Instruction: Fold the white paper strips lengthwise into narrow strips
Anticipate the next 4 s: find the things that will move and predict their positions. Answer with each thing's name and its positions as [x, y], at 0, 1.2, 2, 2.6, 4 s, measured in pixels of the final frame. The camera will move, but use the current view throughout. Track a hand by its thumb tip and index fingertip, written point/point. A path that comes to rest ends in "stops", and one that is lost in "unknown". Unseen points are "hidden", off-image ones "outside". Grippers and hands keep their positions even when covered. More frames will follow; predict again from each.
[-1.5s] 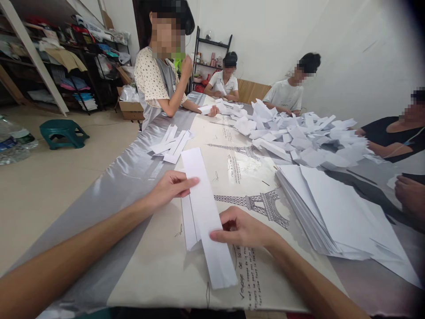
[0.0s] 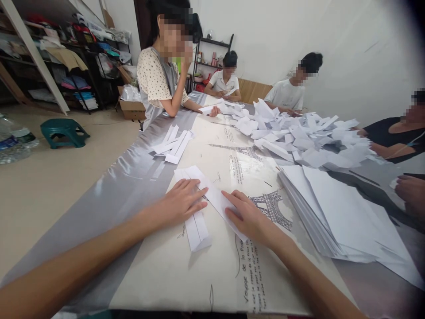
left hand: [205, 204]/[210, 192] [201, 197]/[206, 198] [204, 204]/[202, 203] [202, 190]/[207, 186] [195, 185]/[198, 191]
right hand: [229, 209]/[219, 197] [226, 210]/[219, 214] [225, 209]/[216, 209] [232, 201]/[224, 201] [217, 216]/[204, 199]

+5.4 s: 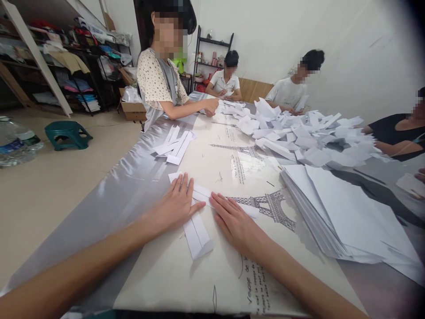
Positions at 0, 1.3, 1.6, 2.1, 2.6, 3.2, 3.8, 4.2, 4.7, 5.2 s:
right hand: [219, 216]/[208, 199] [243, 215]/[234, 212] [252, 220]/[239, 213] [261, 236]/[243, 217] [246, 222]/[234, 215] [222, 203]/[212, 193] [240, 217]/[225, 211] [240, 204]/[232, 215] [231, 204]/[225, 202] [238, 197]/[236, 205]

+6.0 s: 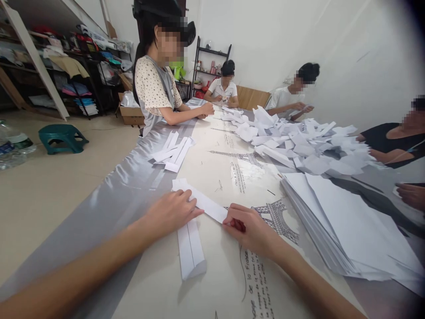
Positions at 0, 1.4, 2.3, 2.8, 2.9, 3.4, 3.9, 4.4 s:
left hand: [199, 210]/[187, 208] [196, 206]/[195, 198] [195, 211]/[198, 202] [193, 208]/[196, 208] [193, 208]/[195, 210] [192, 201]/[187, 207] [200, 205]/[200, 208] [200, 201]/[198, 203]
right hand: [228, 224]/[233, 232] [234, 219]/[235, 223] [236, 225]/[241, 232] [230, 234]/[213, 211] [226, 242]/[211, 213] [228, 230]/[208, 219] [228, 229]/[211, 220] [226, 228]/[208, 218]

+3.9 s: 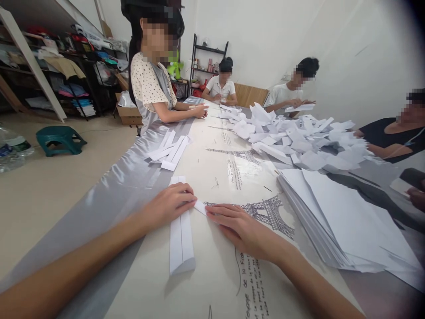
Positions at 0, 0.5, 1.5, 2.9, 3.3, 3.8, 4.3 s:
left hand: [195, 202]/[196, 206] [196, 199]/[194, 201] [196, 198]/[194, 201] [187, 198]/[191, 199] [191, 207]/[189, 204] [192, 215]/[190, 197] [186, 210]/[189, 196]
right hand: [223, 226]/[206, 218] [221, 225]/[203, 216] [221, 224]/[205, 215] [204, 232]/[200, 213] stops

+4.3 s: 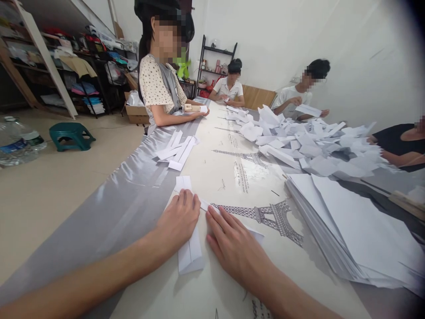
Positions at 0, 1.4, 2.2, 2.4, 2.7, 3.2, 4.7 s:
left hand: [192, 210]/[196, 196] [191, 188]/[186, 191] [185, 186]/[182, 189] [185, 185]/[182, 190] [185, 185]/[183, 187] [200, 196]/[195, 185] [207, 212]/[207, 215]
right hand: [211, 235]/[205, 215] [214, 236]/[208, 215] [215, 236]/[208, 216] [214, 237]/[207, 216] [215, 237]/[207, 215] [215, 237]/[207, 215] [231, 220]/[223, 223]

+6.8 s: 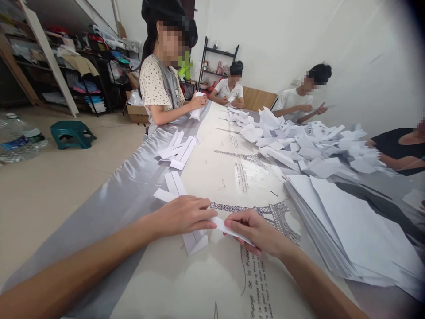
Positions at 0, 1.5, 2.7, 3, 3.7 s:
white paper strip: [207, 218] [206, 207] [220, 191] [219, 191] [220, 187]
left hand: [216, 226]/[211, 218] [191, 199]/[209, 200] [183, 186]/[187, 189] stops
right hand: [225, 224]/[240, 240] [229, 209]/[230, 227] [261, 189]/[257, 186] [261, 192]/[256, 186] [273, 183]/[257, 181]

